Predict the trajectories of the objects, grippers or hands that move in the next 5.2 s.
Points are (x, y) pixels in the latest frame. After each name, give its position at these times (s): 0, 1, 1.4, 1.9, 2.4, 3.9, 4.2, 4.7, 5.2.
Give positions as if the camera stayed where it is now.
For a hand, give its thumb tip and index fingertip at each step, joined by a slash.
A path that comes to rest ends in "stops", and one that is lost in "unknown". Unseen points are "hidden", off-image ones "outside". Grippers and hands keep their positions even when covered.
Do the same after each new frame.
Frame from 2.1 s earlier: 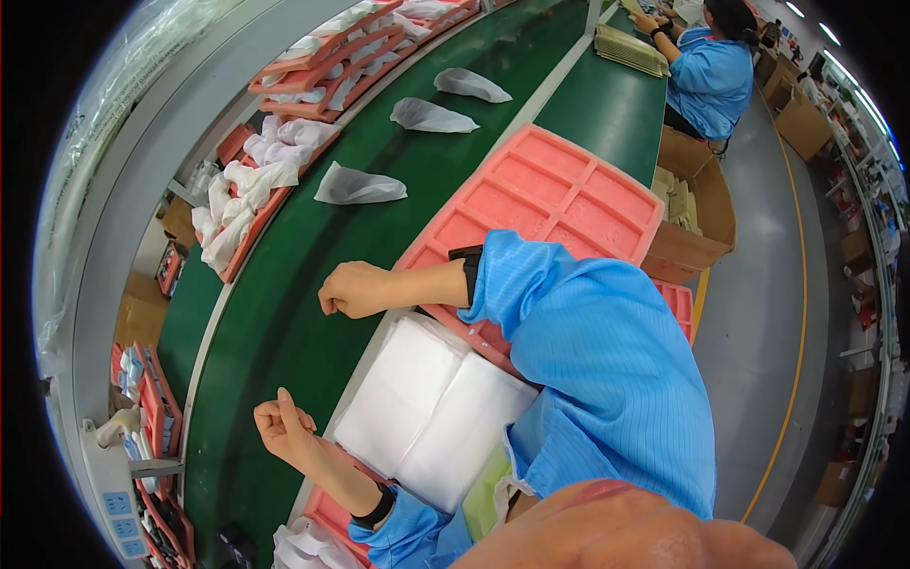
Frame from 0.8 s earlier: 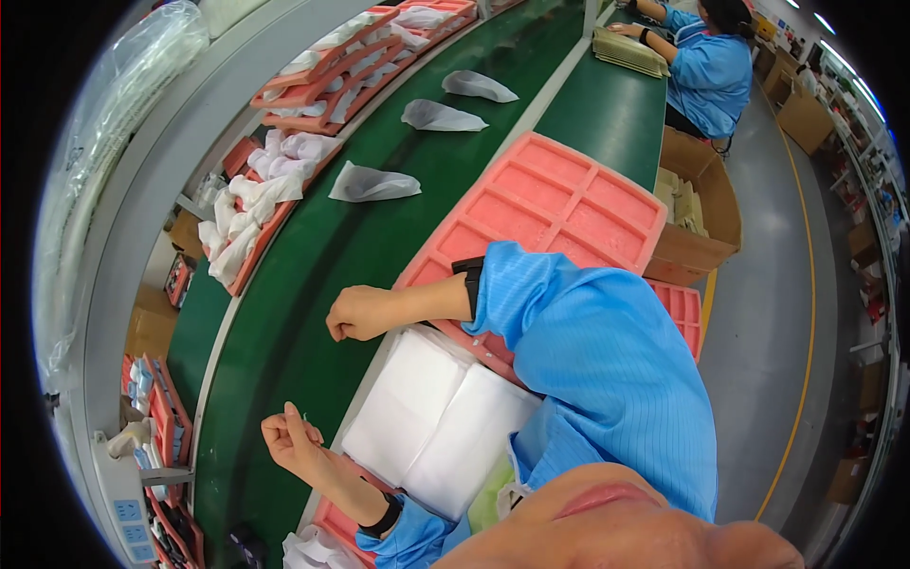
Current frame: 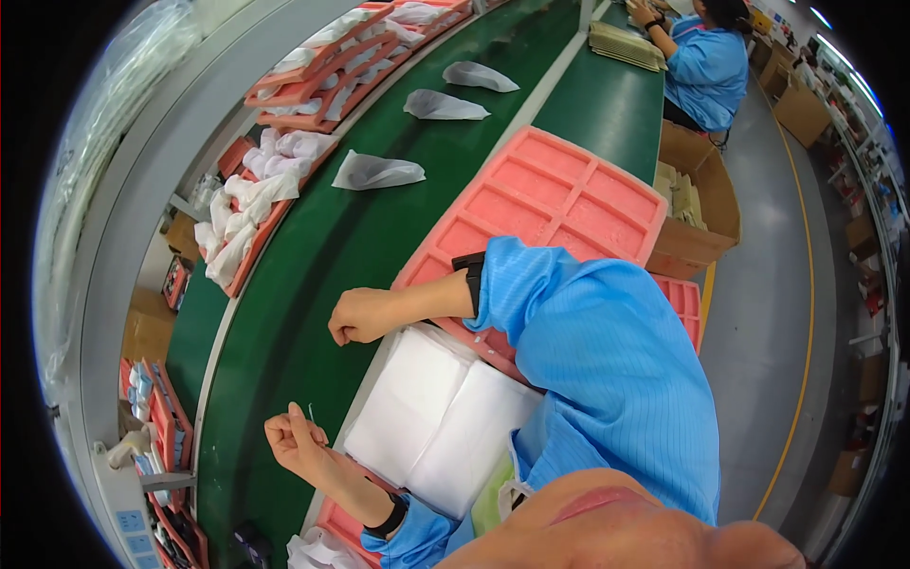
dark handheld fan with purple rim: hidden (259, 558) (259, 558) (259, 558) (248, 525) (335, 339) (346, 283) (334, 359) (323, 378)
translucent white sleeve bag: hidden hidden hidden hidden hidden (421, 395) (384, 402) (317, 405) (298, 396)
left hand: (286, 404)/(291, 427) (325, 377)/(321, 398) (322, 371)/(318, 391) (300, 394)/(298, 411) (248, 519)/(240, 529) (424, 359)/(410, 361) (369, 378)/(367, 382) (301, 406)/(305, 408) (322, 387)/(319, 388)
right hand: (350, 333)/(344, 342) (361, 317)/(354, 327) (362, 307)/(354, 317) (356, 308)/(351, 317) (357, 315)/(350, 325) (364, 319)/(327, 308) (379, 265)/(329, 252) (367, 346)/(320, 336) (348, 364)/(309, 354)

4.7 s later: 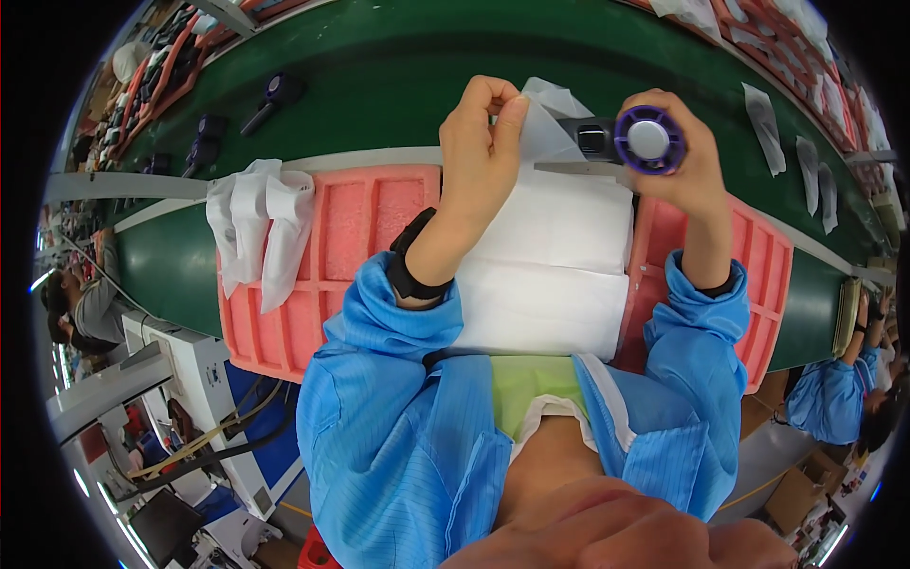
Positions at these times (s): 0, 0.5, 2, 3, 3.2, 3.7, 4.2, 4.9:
dark handheld fan with purple rim: (630, 139) (602, 129) (574, 120) (648, 63) (681, 71) stops
translucent white sleeve bag: (547, 125) (546, 94) (598, 116) (644, 63) (681, 71) stops
dark handheld fan with purple rim: (277, 97) (277, 97) (277, 97) (383, 65) (529, 101) (582, 101) (677, 110) (593, 112)
translucent white sleeve bag: hidden hidden hidden hidden hidden (534, 205) (529, 194) (472, 88)
left hand: (524, 101)/(517, 105) (565, 123)/(553, 117) (575, 144)/(573, 133) (412, 72)/(380, 57) (546, 127)/(524, 79) (598, 235)/(594, 214) (551, 149)/(546, 149) (498, 98)/(501, 103)
right hand: (634, 167)/(630, 109) (596, 144)/(604, 99) (575, 152)/(577, 125) (592, 115)/(607, 68) (557, 138)/(574, 79) (589, 125)/(606, 89) (678, 145)/(693, 86) (594, 142)/(610, 92)

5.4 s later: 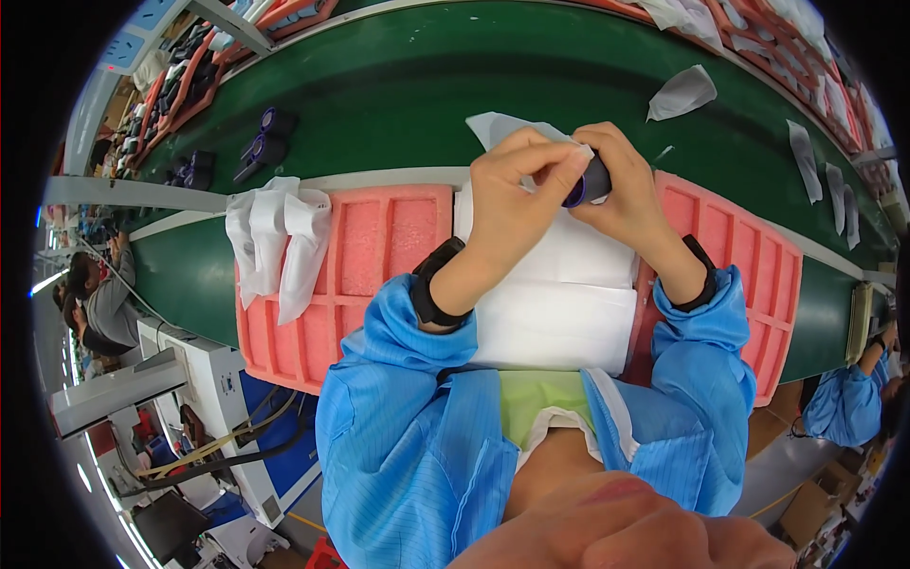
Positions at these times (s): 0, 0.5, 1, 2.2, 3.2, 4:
dark handheld fan with purple rim: (586, 176) (591, 152) (568, 241) (539, 132) (534, 122) (520, 130)
translucent white sleeve bag: (519, 137) (544, 141) (557, 217) (557, 128) (537, 122) (504, 127)
left hand: (577, 160)/(575, 146) (568, 191)/(585, 134) (558, 249)/(603, 191) (543, 158)/(529, 148) (536, 163)/(517, 150) (493, 139)/(474, 137)
right hand: (574, 186)/(580, 137) (574, 179)/(585, 119) (557, 219)/(546, 153) (565, 163)/(567, 128) (558, 156)/(574, 137) (536, 164)/(545, 141)

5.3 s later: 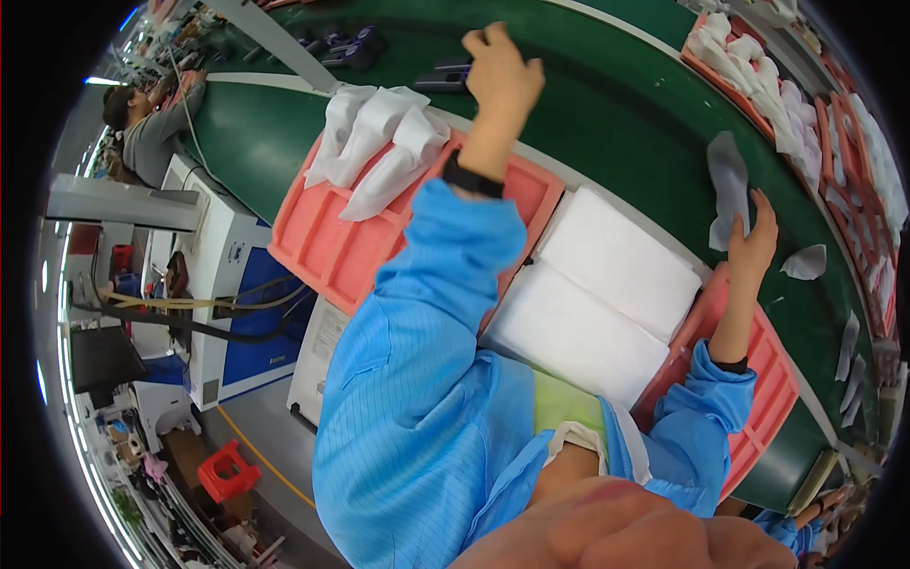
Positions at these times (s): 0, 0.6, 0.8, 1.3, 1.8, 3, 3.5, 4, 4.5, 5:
dark handheld fan with purple rim: (728, 185) (779, 221) stops
translucent white sleeve bag: (728, 189) (781, 224) stops
dark handheld fan with purple rim: (458, 80) (625, 167) (710, 220) (731, 218) (768, 253) (714, 250) (707, 208) (717, 177) (777, 212) (777, 212)
translucent white sleeve bag: hidden hidden hidden (666, 290) (695, 235) (733, 235) (734, 213) (717, 181) (777, 213) (777, 213)
dark handheld fan with purple rim: (555, 70) (555, 70) (555, 70) (555, 70) (555, 70) (555, 70) (555, 70) (555, 70) (684, 195) (726, 219)
left hand: (534, 66)/(499, 36) (625, 182)/(624, 129) (690, 255)/(701, 209) (668, 293)/(668, 281) (679, 205)/(677, 206) (684, 261)/(707, 221) (699, 245)/(697, 221) (625, 98)/(608, 73) (662, 210)/(666, 162) (662, 310)/(667, 292)
right hand: (735, 209)/(750, 189) (665, 218)/(684, 186) (670, 220)/(695, 189) (704, 223)/(730, 194) (751, 280)/(770, 230) (670, 240)/(694, 195) (679, 232)/(693, 209) (700, 216)/(710, 206) (673, 216)/(699, 181) (683, 221)/(707, 191)

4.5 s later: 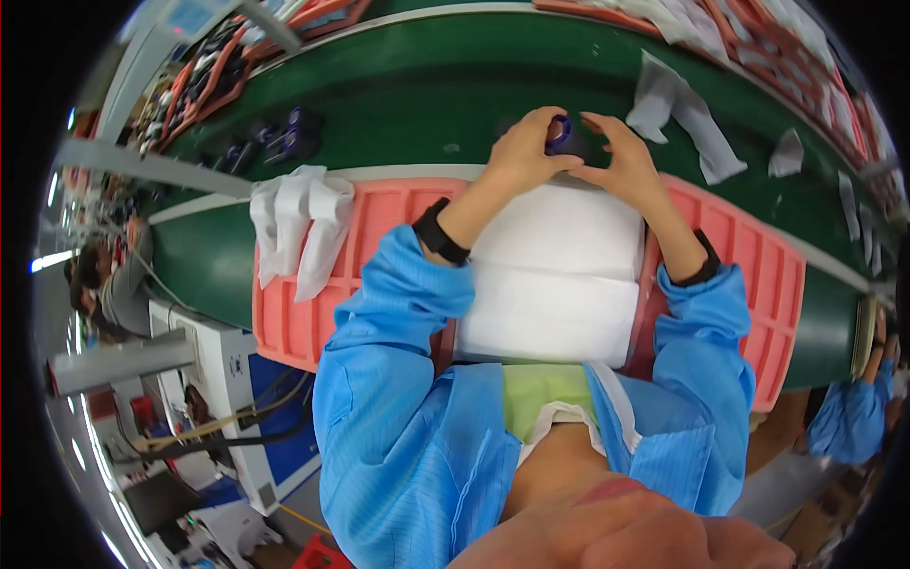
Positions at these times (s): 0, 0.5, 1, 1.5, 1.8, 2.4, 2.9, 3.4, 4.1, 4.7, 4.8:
dark handheld fan with purple rim: (560, 137) (614, 135) (698, 132) (594, 147) (589, 143) (561, 149) (554, 146) (559, 181) (571, 127) (608, 88) (614, 86)
translucent white sleeve bag: hidden (569, 221) (587, 194) (514, 124) (507, 117) (520, 127) (525, 121) (572, 163) (581, 126) (610, 92) (615, 89)
dark handheld fan with purple rim: (291, 145) (291, 145) (291, 145) (291, 145) (291, 145) (291, 145) (291, 145) (291, 145) (291, 145) (328, 148) (333, 144)
left hand: (570, 158)/(552, 113) (618, 248)/(614, 229) (585, 165)/(578, 168) (533, 122)/(536, 129) (532, 122)/(530, 128) (591, 192)/(594, 174) (583, 183)/(600, 156) (550, 210)/(571, 170) (566, 152)/(549, 148) (381, 125)/(346, 122) (381, 131)/(348, 127)
right hand: (583, 158)/(591, 113) (595, 157)/(604, 117) (700, 169)/(707, 115) (612, 183)/(608, 134) (614, 175)/(613, 128) (571, 182)/(570, 136) (588, 177)/(591, 130) (570, 231)/(549, 171) (580, 176)/(578, 152) (621, 122)/(627, 92) (614, 123)/(618, 92)

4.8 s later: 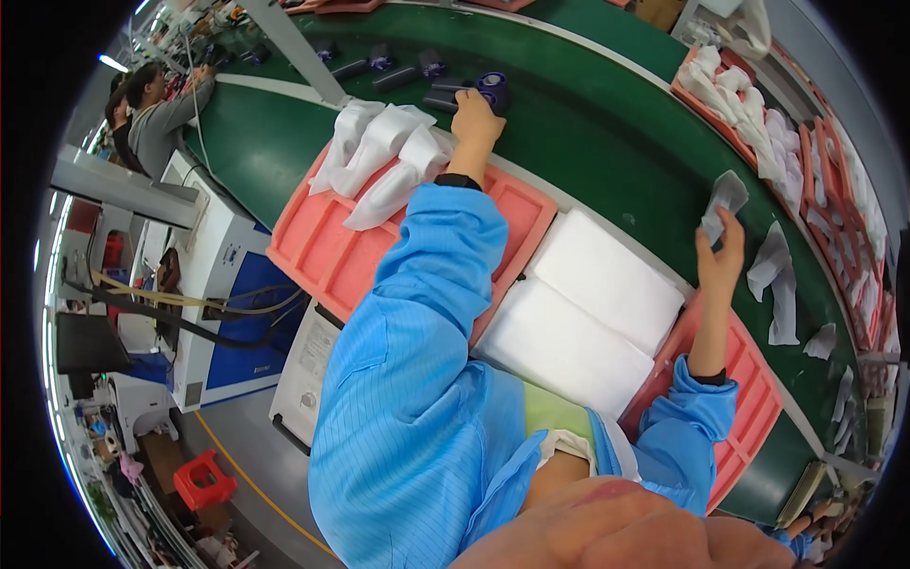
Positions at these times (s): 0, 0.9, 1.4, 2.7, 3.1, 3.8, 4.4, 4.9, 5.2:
dark handheld fan with purple rim: (725, 202) (754, 236) stops
translucent white sleeve bag: (724, 205) (753, 237) stops
dark handheld fan with purple rim: (464, 101) (691, 229) (706, 235) (668, 248) (678, 228) (656, 210) (641, 199) (723, 204) (723, 204)
translucent white sleeve bag: hidden hidden (617, 289) (625, 199) (654, 204) (667, 218) (645, 208) (722, 207) (722, 207)
dark handheld fan with purple rim: (486, 85) (486, 85) (486, 85) (486, 85) (486, 85) (486, 85) (486, 85) (556, 132) (667, 208)
left hand: (504, 117)/(475, 95) (666, 279)/(687, 266) (648, 303)/(642, 290) (662, 249)/(666, 241) (646, 260)/(680, 247) (643, 194)/(633, 162) (618, 160)/(609, 149) (583, 162)/(576, 124) (662, 254)/(668, 203)
right hand: (703, 228)/(720, 206) (666, 237)/(688, 217) (685, 246)/(710, 219) (645, 255)/(669, 215) (658, 250)/(688, 210) (632, 250)/(643, 219) (629, 252)/(628, 239) (653, 216)/(678, 187) (648, 225)/(673, 193)

